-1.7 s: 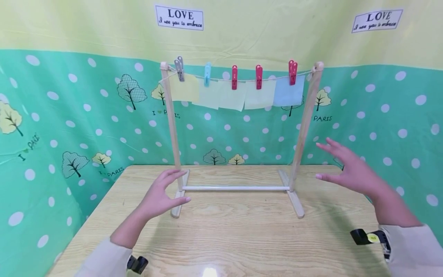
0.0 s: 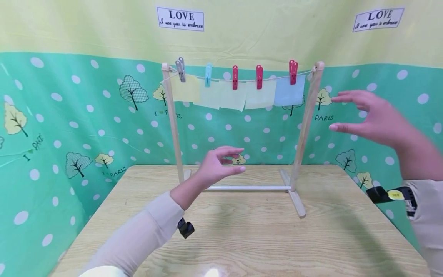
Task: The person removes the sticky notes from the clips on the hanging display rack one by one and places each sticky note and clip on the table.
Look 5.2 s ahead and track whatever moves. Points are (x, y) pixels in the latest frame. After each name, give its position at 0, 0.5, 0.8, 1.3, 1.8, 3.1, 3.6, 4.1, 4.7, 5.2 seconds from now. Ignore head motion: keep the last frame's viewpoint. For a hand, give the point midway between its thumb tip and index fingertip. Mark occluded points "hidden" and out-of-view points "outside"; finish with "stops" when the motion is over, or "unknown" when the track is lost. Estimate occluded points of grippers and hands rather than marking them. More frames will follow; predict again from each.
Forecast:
blue sticky note: (289, 91) (289, 91) (289, 91) (289, 91) (289, 91) (289, 91) (289, 91) (289, 91) (287, 101) (281, 113)
left hand: (243, 160) (255, 153) (260, 150) (268, 140) (271, 136) (282, 112) (279, 104) (277, 103) (273, 111) (269, 123)
right hand: (332, 112) (332, 97) (333, 89) (323, 80) (311, 71) (293, 61) (292, 62) (293, 64) (295, 67) (299, 61)

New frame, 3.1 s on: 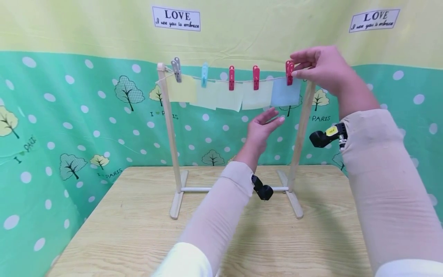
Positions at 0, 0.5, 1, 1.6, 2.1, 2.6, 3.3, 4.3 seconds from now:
blue sticky note: (286, 92) (286, 92) (286, 92) (284, 102) (278, 113) (275, 118) (271, 125) (266, 142)
red clothespin: (289, 72) (290, 72) (291, 74) (291, 77) (294, 70) (299, 66) (298, 86) (298, 124)
left hand: (279, 112) (276, 105) (274, 104) (270, 112) (266, 123) (262, 127) (258, 133) (250, 145)
right hand: (290, 62) (289, 62) (290, 65) (292, 68) (295, 62) (304, 55) (302, 80) (303, 119)

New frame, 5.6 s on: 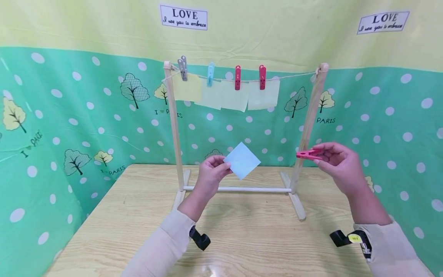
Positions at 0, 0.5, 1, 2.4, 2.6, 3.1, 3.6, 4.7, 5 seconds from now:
blue sticky note: (242, 160) (227, 167) (212, 172) (164, 176) (158, 176) (152, 177) (156, 178) (165, 185) (167, 187)
red clothespin: (309, 155) (309, 162) (311, 166) (330, 181) (330, 182) (328, 187) (321, 190) (314, 196) (314, 196)
left hand: (226, 163) (211, 170) (195, 177) (146, 183) (140, 183) (134, 183) (138, 183) (149, 191) (150, 192)
right hand: (313, 154) (314, 163) (316, 167) (333, 183) (333, 185) (331, 188) (325, 191) (317, 198) (318, 199)

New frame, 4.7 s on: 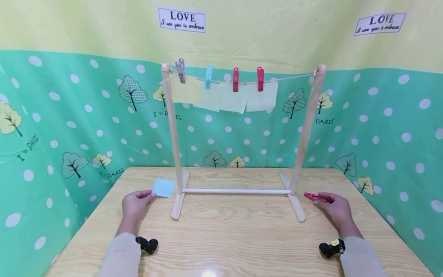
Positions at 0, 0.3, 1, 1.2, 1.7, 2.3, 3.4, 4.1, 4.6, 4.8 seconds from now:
left hand: (148, 194) (149, 195) (145, 192) (147, 191) (155, 185) (172, 181) (203, 166) (221, 157) (232, 146) (236, 142)
right hand: (316, 199) (318, 200) (322, 191) (321, 188) (318, 182) (312, 174) (301, 154) (293, 128) (286, 109) (283, 101)

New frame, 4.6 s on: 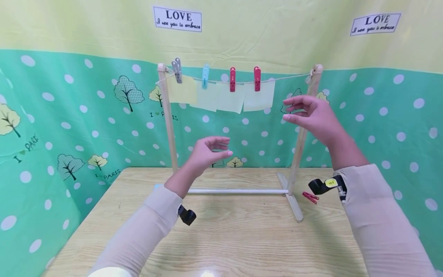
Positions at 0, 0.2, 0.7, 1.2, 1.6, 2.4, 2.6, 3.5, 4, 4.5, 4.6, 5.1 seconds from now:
pale green sticky note: (259, 97) (259, 97) (259, 97) (259, 97) (259, 97) (257, 98) (257, 98) (260, 104) (261, 110) (259, 113) (259, 113) (255, 115)
red clothespin: (257, 78) (257, 78) (257, 78) (257, 78) (257, 78) (258, 79) (258, 79) (266, 75) (273, 73) (276, 73) (277, 73) (276, 87)
left hand: (229, 147) (234, 142) (242, 132) (250, 120) (252, 117) (251, 111) (250, 111) (253, 117) (252, 123) (250, 126) (250, 126) (246, 129)
right hand: (283, 109) (280, 101) (276, 82) (266, 67) (259, 67) (257, 70) (257, 72) (267, 65) (276, 63) (280, 67) (282, 66) (282, 80)

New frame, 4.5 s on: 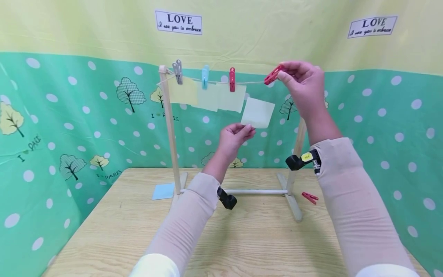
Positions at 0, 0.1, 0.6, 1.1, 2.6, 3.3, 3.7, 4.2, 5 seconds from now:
pale green sticky note: (258, 113) (258, 113) (254, 116) (255, 120) (233, 149) (215, 160) (203, 170) (188, 176) (162, 188)
red clothespin: (273, 75) (275, 75) (274, 88) (275, 104) (270, 142) (277, 153) (287, 159) (299, 170) (315, 182)
left hand: (249, 126) (249, 126) (245, 129) (245, 133) (219, 154) (200, 164) (189, 169) (173, 176) (145, 186)
right hand: (278, 68) (280, 67) (280, 81) (281, 97) (276, 143) (283, 154) (293, 160) (304, 171) (320, 183)

